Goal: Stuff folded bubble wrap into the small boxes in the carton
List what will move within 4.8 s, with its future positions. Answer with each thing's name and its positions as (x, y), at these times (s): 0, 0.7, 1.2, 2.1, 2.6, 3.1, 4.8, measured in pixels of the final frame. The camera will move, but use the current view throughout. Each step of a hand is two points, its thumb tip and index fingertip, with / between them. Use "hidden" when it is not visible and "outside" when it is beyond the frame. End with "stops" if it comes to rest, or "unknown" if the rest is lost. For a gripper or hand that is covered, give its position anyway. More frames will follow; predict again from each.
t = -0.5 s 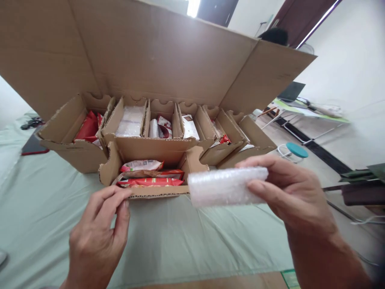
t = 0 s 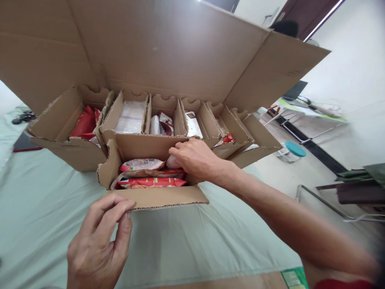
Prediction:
folded bubble wrap: (174, 162) (172, 164) (174, 163) (173, 183) (163, 214) (16, 223) outside
small cardboard box with red and pink snack packets: (152, 171) (152, 174) (152, 175) (147, 200) (129, 237) outside outside
left hand: (125, 209)/(135, 201) (125, 209)/(135, 201) (124, 221)/(98, 199) (116, 239)/(99, 208) outside/(70, 248) outside outside
right hand: (178, 157)/(176, 158) (175, 161)/(174, 161) (186, 158)/(182, 158) (182, 225)/(183, 202) (170, 277)/(175, 236) outside/(71, 218) (39, 180)/(43, 150)

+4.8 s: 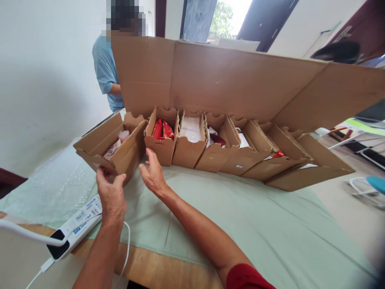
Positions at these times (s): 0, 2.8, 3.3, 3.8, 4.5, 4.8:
folded bubble wrap: (124, 136) hidden (137, 126) stops
small cardboard box with red and pink snack packets: (113, 149) hidden (134, 136) stops
right hand: (139, 165)/(142, 146) (152, 184)/(148, 172) (152, 182)/(149, 171) (165, 180)/(162, 172) unknown

